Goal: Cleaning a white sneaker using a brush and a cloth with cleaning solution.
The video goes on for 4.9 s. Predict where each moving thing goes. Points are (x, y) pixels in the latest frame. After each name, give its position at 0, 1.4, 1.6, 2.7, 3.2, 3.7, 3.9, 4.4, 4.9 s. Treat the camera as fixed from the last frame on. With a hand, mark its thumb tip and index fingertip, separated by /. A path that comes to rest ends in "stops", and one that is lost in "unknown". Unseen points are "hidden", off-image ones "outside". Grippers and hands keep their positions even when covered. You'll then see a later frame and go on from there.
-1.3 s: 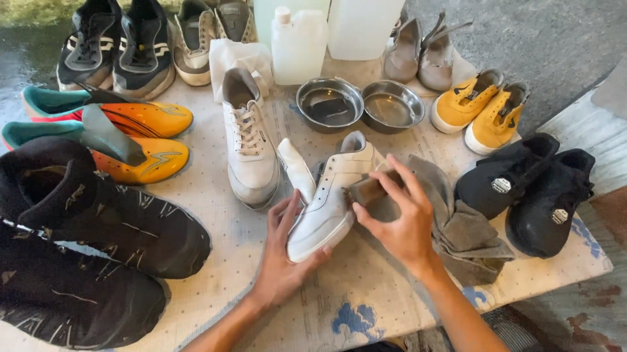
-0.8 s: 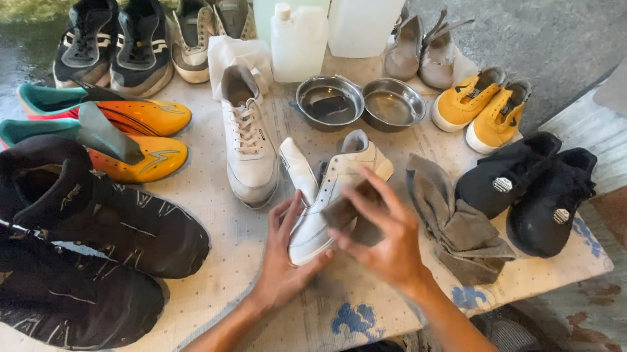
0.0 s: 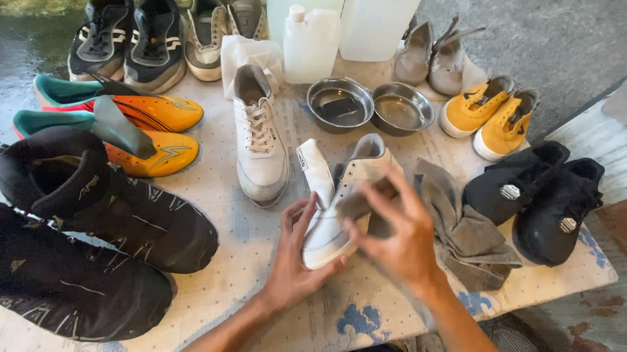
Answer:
brown wooden shoe brush: (363, 198) (388, 163) (369, 191) (379, 189) (389, 177) (376, 191) (384, 183) (400, 172) (382, 188)
left hand: (343, 261)/(310, 192) (342, 257)/(312, 192) (342, 258)/(312, 191) (339, 249)/(309, 190) stops
right hand: (345, 222)/(361, 181) (365, 189)/(382, 155) (358, 214)/(368, 174) (367, 207)/(377, 172) (369, 200)/(382, 166) (367, 210)/(376, 174) (369, 206)/(380, 170) (379, 193)/(392, 164) (370, 210)/(382, 173)

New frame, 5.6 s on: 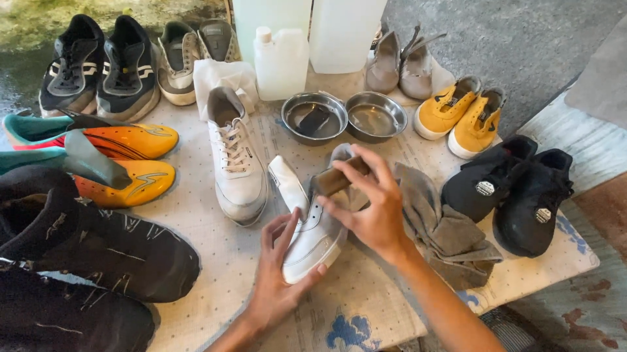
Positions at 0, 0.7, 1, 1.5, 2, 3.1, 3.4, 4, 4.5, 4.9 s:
brown wooden shoe brush: (340, 176) (345, 161) (341, 167) (328, 195) (338, 188) (359, 174) (365, 171) (365, 185) (376, 177) (373, 179)
right hand: (325, 194)/(339, 160) (328, 187)/(335, 151) (327, 196)/(330, 157) (319, 226)/(320, 182) (321, 219)/(325, 181) (338, 200)/(348, 166) (345, 196)/(357, 164) (345, 199)/(363, 170) (352, 189)/(373, 164) (351, 194)/(371, 167)

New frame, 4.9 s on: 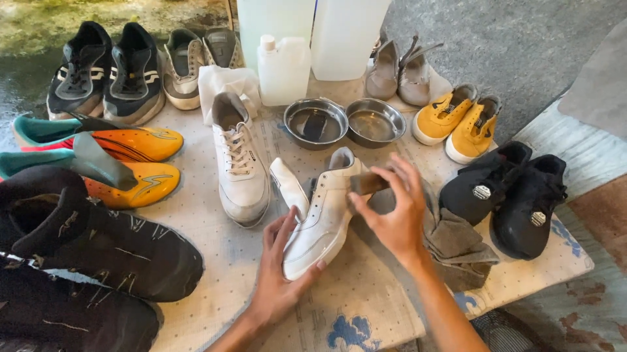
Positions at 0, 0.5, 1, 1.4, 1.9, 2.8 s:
brown wooden shoe brush: (373, 182) (378, 180) (371, 181) (380, 160) (371, 176) (359, 191)
right hand: (352, 196)/(371, 170) (363, 198)/(375, 169) (360, 197)/(371, 165) (366, 182)/(374, 155) (359, 191)/(371, 161) (348, 210)/(359, 176)

